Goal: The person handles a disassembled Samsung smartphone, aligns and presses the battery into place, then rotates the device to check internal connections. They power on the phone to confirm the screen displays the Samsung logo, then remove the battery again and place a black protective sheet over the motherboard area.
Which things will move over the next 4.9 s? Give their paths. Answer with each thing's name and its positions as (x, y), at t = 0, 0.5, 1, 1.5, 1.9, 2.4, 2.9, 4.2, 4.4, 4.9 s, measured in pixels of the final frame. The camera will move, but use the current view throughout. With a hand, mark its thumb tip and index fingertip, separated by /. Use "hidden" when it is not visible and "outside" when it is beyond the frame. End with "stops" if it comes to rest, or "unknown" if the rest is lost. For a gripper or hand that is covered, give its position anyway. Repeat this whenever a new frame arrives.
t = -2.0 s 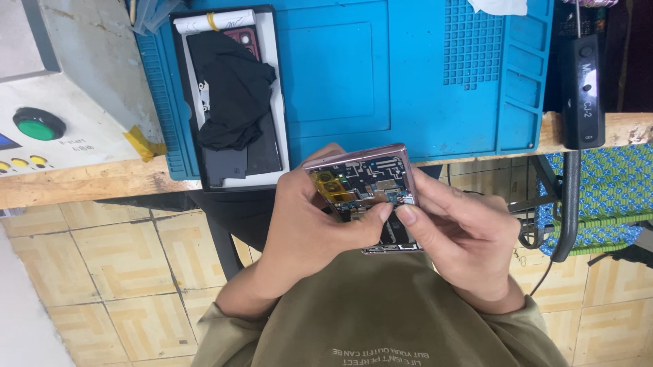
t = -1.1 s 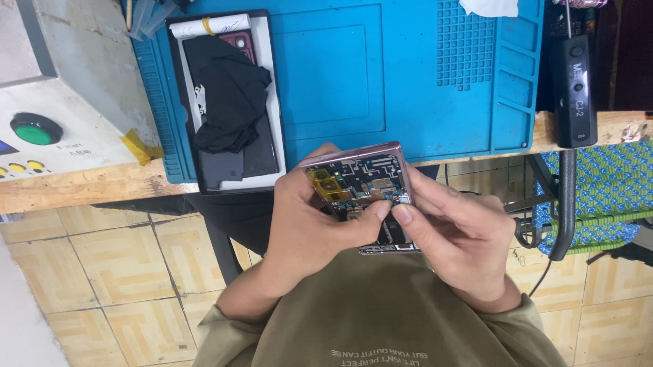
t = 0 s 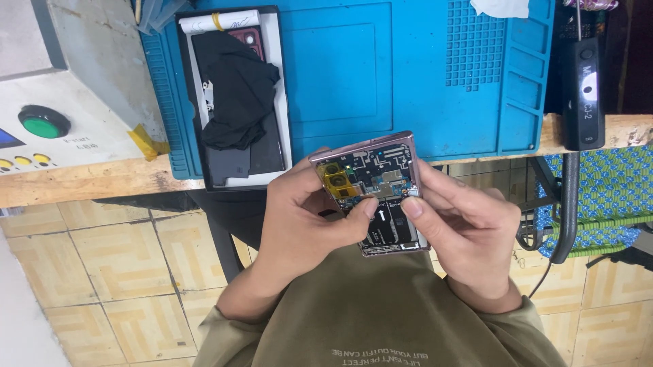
opened Samsung smartphone: (377, 194) (394, 189) (394, 191) (394, 183) (394, 183) (394, 184) (392, 183) (389, 176) (390, 174) (371, 148)
piece of yellow tape: (338, 179) (360, 172) (356, 175) (354, 173) (358, 176) (357, 177) (355, 176) (353, 164) (355, 163) (336, 141)
left hand: (377, 203)/(375, 175) (381, 219)/(383, 184) (372, 207)/(369, 182) (371, 202)/(368, 173) (374, 203)/(372, 175) (374, 203)/(373, 176) (374, 200)/(373, 174) (371, 191)/(372, 170) (372, 189)/(373, 169) (355, 166)/(352, 147)
right hand: (404, 204)/(419, 157) (428, 196)/(442, 147) (424, 199)/(446, 152) (392, 200)/(428, 142) (383, 198)/(422, 145) (387, 202)/(426, 143) (380, 200)/(419, 138) (379, 190)/(419, 125) (380, 189)/(419, 123) (359, 200)/(413, 109)

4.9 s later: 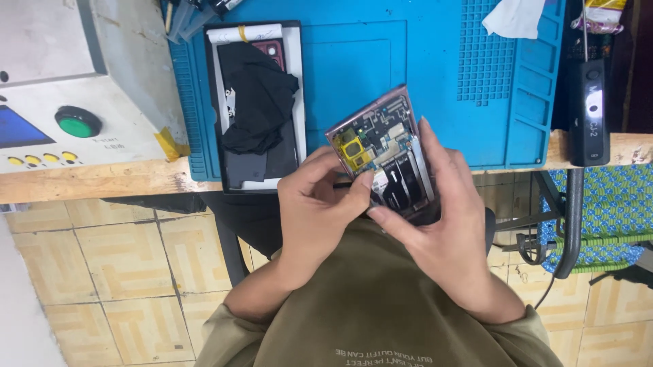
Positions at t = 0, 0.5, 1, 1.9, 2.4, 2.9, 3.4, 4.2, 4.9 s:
opened Samsung smartphone: (386, 158) (391, 149) (397, 148) (422, 104) outside outside outside outside outside
piece of yellow tape: (352, 150) (362, 141) (367, 141) hidden hidden hidden hidden hidden hidden
left hand: (370, 174)/(367, 156) (372, 179)/(371, 148) (346, 172)/(335, 133) (283, 203)/(277, 170) outside outside unknown
right hand: (371, 207)/(427, 122) (370, 184)/(439, 118) (370, 193)/(425, 119) (502, 126)/(350, 81) outside outside outside outside outside

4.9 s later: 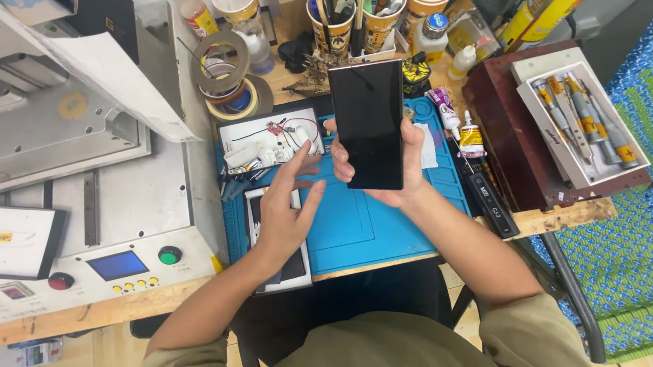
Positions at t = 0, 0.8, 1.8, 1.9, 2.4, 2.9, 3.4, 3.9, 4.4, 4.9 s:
opened Samsung smartphone: (369, 125) (336, 149) (336, 147) (336, 147) (336, 159) (314, 155) (299, 169) (304, 173) (303, 174) (307, 182)
piece of yellow tape: hidden hidden hidden hidden hidden (293, 130) (275, 157) (269, 163) (271, 167) (270, 172)
left hand: (318, 181)/(307, 142) (324, 186)/(310, 146) (330, 189)/(313, 146) (329, 188)/(313, 146) (293, 172)/(273, 131) (287, 166)/(271, 133) (257, 154)/(248, 146) (261, 160)/(257, 152) (262, 159)/(259, 156) (260, 160)/(259, 159)
right hand: (409, 121)/(333, 120) (362, 132)/(312, 154) (366, 131)/(309, 151) (367, 130)/(309, 153) (325, 181)/(330, 136) (333, 161)/(324, 140) (322, 178)/(315, 160) (325, 181)/(314, 165) stops

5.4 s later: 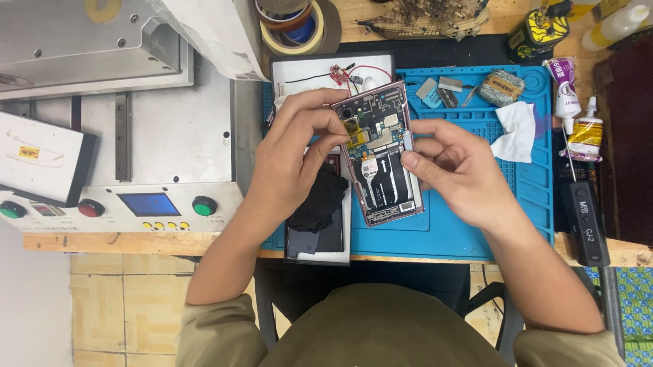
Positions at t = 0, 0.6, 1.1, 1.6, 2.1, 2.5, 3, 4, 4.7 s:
opened Samsung smartphone: (380, 154) (387, 150) (387, 151) (395, 144) (382, 158) (385, 158) (385, 177) (444, 195) (429, 215)
piece of yellow tape: (354, 133) (362, 129) (365, 130) (373, 113) (357, 137) (365, 141) (363, 157) (157, 303) hidden
left hand: (339, 127)/(339, 128) (347, 142)/(346, 145) (346, 144)/(346, 150) (352, 150)/(344, 135) (356, 143)/(352, 107) (349, 150)/(354, 144) (346, 174)/(348, 167) (153, 301)/(148, 300) (180, 249)/(171, 255)
right hand: (406, 157)/(394, 129) (414, 151)/(403, 123) (415, 151)/(403, 121) (424, 146)/(412, 117) (411, 162)/(404, 131) (418, 158)/(407, 130) (417, 171)/(397, 144) (462, 197)/(458, 174) (432, 209)/(410, 192)

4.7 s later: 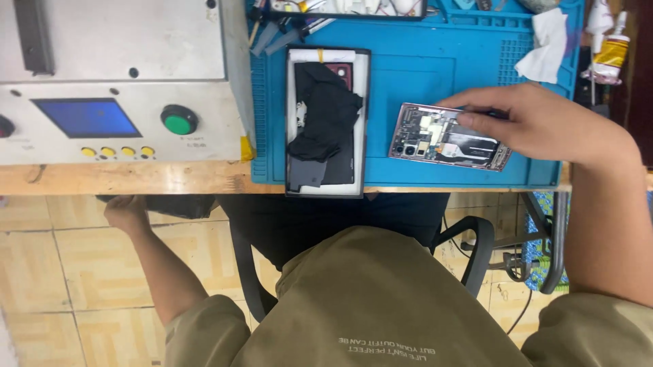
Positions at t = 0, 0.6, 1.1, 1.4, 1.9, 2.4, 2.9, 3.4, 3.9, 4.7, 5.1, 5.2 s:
black cloth: (324, 112) (324, 112) (324, 112) (325, 115) (373, 90) (349, 128) hidden hidden hidden hidden hidden hidden
black charging coil sheet with metal plate: (307, 169) (307, 169) (307, 169) (307, 169) (307, 169) (307, 169) (312, 136) (311, 136) (317, 143) (458, 192) (480, 174) (478, 171)
left hand: (130, 193)/(119, 201) (150, 223)/(126, 218) (199, 253)/(192, 225) (326, 327)/(334, 320) (321, 204)/(303, 184) (320, 140)/(320, 123) (331, 155)/(293, 127) (316, 146)/(297, 122) (292, 151)/(290, 127) (431, 189)/(431, 188) (460, 183)/(460, 177) (458, 182)/(455, 169)
right hand: (463, 126)/(433, 110) (342, 129)/(343, 108) (330, 133)/(333, 85) (336, 100)/(336, 95) (364, 80)/(369, 68) (348, 129)/(332, 95) (390, 17)/outside (356, 134)/(355, 120) (350, 131)/(338, 106) (464, 172)/(452, 155) (467, 198)/(494, 141) (467, 196)/(494, 138)

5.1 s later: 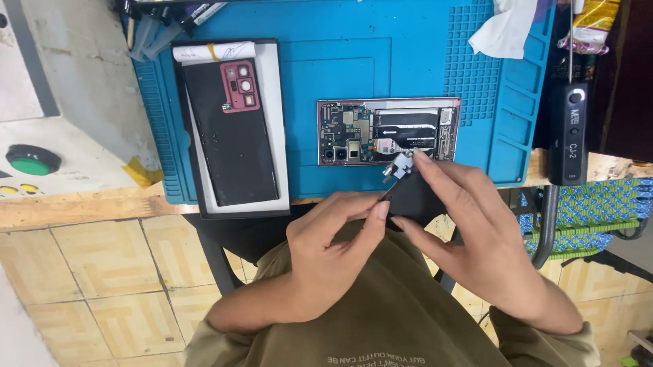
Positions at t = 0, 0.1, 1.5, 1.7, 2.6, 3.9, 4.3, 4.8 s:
black charging coil sheet with metal plate: (412, 194) (413, 188) (414, 244) (416, 249) (414, 216) (378, 119) (373, 119) (366, 110)
left hand: (382, 210)/(383, 202) (382, 207)/(381, 190) (380, 231)/(373, 208) (382, 232)/(374, 210) (353, 224)/(332, 186) (298, 173)/(289, 161) (266, 160)/(253, 143) (314, 119)/(328, 102)
right hand: (400, 220)/(420, 159) (401, 217)/(421, 155) (462, 237)/(403, 223) (467, 250)/(407, 221) (460, 226)/(416, 190) (384, 153)/(381, 115) (384, 151)/(376, 121) (381, 151)/(370, 128)

